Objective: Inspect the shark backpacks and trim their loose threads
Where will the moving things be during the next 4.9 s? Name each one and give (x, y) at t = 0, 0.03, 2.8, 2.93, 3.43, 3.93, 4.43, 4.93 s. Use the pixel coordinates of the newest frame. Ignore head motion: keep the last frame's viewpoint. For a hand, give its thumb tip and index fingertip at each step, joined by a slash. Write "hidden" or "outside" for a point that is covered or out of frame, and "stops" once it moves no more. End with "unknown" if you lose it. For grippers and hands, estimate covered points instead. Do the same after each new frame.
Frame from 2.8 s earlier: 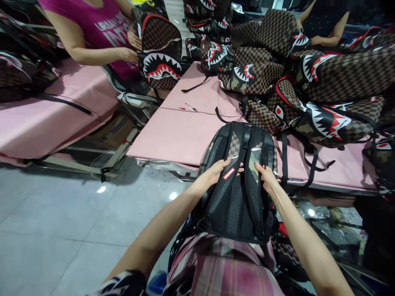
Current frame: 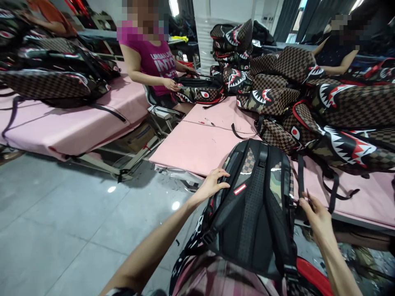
checkered shark backpack with black padded back: (252, 206) (252, 207) (265, 174) (266, 175) (266, 185) (266, 193) (258, 196) (254, 185)
small black thread snips: (307, 200) (306, 200) (315, 162) (311, 166) (318, 194) (328, 194) (329, 204) (315, 161)
left hand: (230, 185)/(231, 178) (229, 185)/(231, 179) (298, 139)/(284, 140) (297, 138)/(284, 140) (295, 138)/(285, 143) (271, 154)/(273, 145) (239, 175)/(246, 163) (232, 133)/(233, 127)
right hand: (301, 198)/(302, 193) (300, 199)/(302, 193) (306, 159)/(297, 164) (302, 163)/(297, 169) (307, 188)/(302, 190) (315, 186)/(309, 189) (313, 193)/(309, 193) (303, 155)/(297, 149)

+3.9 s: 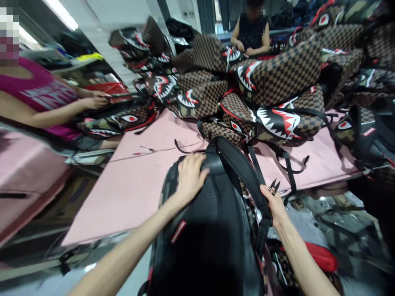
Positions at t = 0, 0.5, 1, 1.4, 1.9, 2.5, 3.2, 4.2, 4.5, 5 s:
checkered shark backpack with black padded back: (207, 226) (202, 232) (197, 216) (190, 202) (187, 215) (163, 268) (166, 279) (155, 291) (156, 291) (150, 291)
small black thread snips: (273, 188) (278, 198) (240, 165) (179, 139) (181, 135) (176, 198) (90, 282) (121, 281) (113, 281) (102, 286)
left hand: (205, 168)/(205, 156) (169, 218)/(174, 197) (146, 165)/(150, 154) (127, 166)/(138, 165) (119, 204)/(132, 208) (99, 218)/(112, 215) (100, 219)/(117, 211) (91, 229)/(110, 215) (92, 228)/(109, 216) (91, 227)/(102, 220)
right hand: (259, 186)/(256, 189) (261, 193)/(261, 191) (225, 163)/(224, 154) (169, 141)/(173, 145) (172, 145)/(182, 148) (160, 194)/(163, 196) (80, 283)/(70, 281) (113, 286)/(121, 277) (104, 287)/(113, 274) (95, 290)/(104, 286)

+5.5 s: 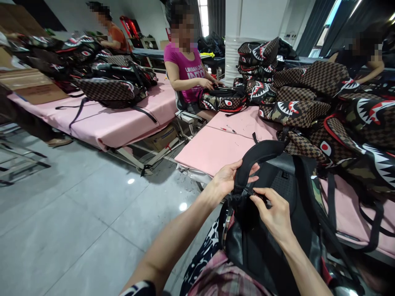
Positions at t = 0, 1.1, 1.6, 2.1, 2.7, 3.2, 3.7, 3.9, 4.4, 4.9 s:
checkered shark backpack with black padded back: (275, 220) (275, 222) (274, 221) (277, 224) (279, 223) (283, 209) (273, 216) (272, 217) (272, 223) (273, 223)
small black thread snips: (258, 196) (256, 196) (256, 197) (264, 201) (346, 228) (320, 197) (295, 182) (292, 194) (292, 218) (291, 214)
left hand: (242, 161)/(252, 161) (243, 163)/(250, 161) (241, 164)/(249, 163) (244, 166)/(252, 164) (219, 180)/(231, 167) (287, 181)/(295, 177) (282, 181)/(280, 178) (283, 178)/(275, 175) (271, 184)/(270, 190) (267, 204)/(272, 205)
right hand: (254, 195)/(252, 192) (253, 195)/(254, 193) (253, 198)/(253, 195) (255, 198)/(257, 194) (326, 220)/(333, 212) (317, 194)/(317, 183) (293, 180)/(296, 184) (291, 192)/(293, 194) (294, 211)/(287, 209) (288, 210)/(283, 202)

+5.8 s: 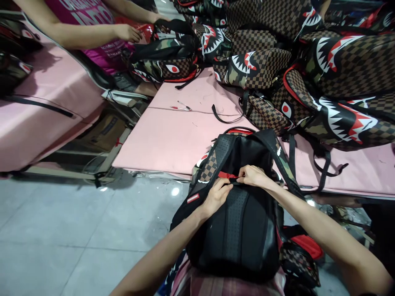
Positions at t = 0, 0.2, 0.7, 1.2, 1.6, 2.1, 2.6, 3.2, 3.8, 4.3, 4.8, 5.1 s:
checkered shark backpack with black padded back: (238, 204) (238, 204) (239, 209) (240, 211) (241, 210) (239, 213) (240, 206) (241, 208) (238, 207) (242, 203) (240, 203) (243, 198)
small black thread snips: hidden hidden hidden hidden hidden (265, 180) (263, 181) (262, 178) (262, 169) (263, 161) (278, 196) (284, 209)
left hand: (230, 187)/(235, 186) (231, 186)/(235, 186) (236, 176)/(236, 176) (234, 171)/(234, 176) (234, 170)/(236, 174) (243, 182)/(238, 186) (253, 170)/(252, 169) (244, 167)/(244, 169) (244, 167)/(245, 170) (244, 169)/(248, 171) (213, 160)/(217, 151) (208, 200)/(213, 187)
right hand: (239, 180)/(240, 180) (239, 177)/(241, 179) (243, 167)/(243, 168) (249, 176)/(249, 176) (246, 176)/(247, 178) (263, 177)/(263, 178) (267, 181)/(262, 183) (265, 177)/(260, 177) (257, 167)/(256, 166) (262, 163)/(261, 162) (270, 195)/(267, 188) (264, 204)/(258, 199)

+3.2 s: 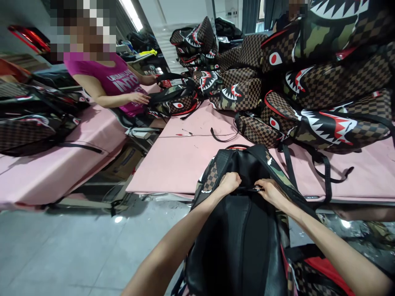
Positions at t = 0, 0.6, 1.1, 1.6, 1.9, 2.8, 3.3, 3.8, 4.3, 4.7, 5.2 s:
checkered shark backpack with black padded back: (238, 224) (235, 222) (236, 217) (235, 217) (238, 212) (265, 200) (271, 205) (275, 203) (255, 199) (265, 199) (274, 211)
small black thread snips: (256, 189) (254, 180) (252, 171) (272, 206) (278, 220) (311, 283) (287, 283) (265, 282) (262, 281) (260, 281) (267, 279)
left hand: (239, 180)/(239, 182) (238, 180)/(239, 183) (235, 181)/(241, 184) (206, 176)/(211, 167) (203, 216)/(209, 202) (249, 257)/(247, 238) (252, 266)/(254, 235) (259, 261)/(262, 242) (228, 249)/(233, 236) (254, 261)/(253, 241) (257, 266)/(258, 248)
right hand: (258, 188)/(254, 188) (249, 178)/(249, 178) (252, 174)/(251, 173) (263, 206)/(261, 199) (258, 215)/(253, 212) (296, 271)/(289, 260) (299, 256)/(297, 270) (269, 272)/(265, 280) (337, 286)/(329, 283) (256, 271)/(257, 257) (268, 276)/(259, 268)

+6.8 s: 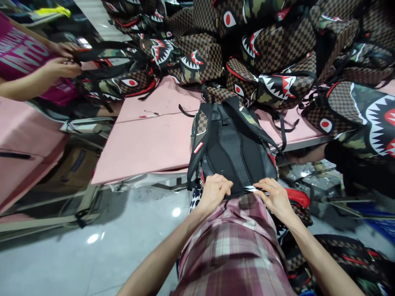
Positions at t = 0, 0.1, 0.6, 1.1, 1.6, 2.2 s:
checkered shark backpack with black padded back: (231, 150) (232, 146) (233, 158) (219, 172) (217, 171) (218, 165)
small black thread snips: (255, 190) (262, 185) (280, 178) (266, 192) (246, 155) (255, 152)
left hand: (232, 183)/(233, 192) (243, 194)/(243, 196) (212, 162)/(205, 158) (198, 184)/(198, 181) (191, 175)/(201, 174) (189, 176)/(181, 169)
right hand: (255, 190)/(253, 187) (260, 187)/(258, 183) (273, 173)/(274, 169) (260, 192)/(262, 187) (235, 156)/(237, 149) (247, 149)/(247, 147)

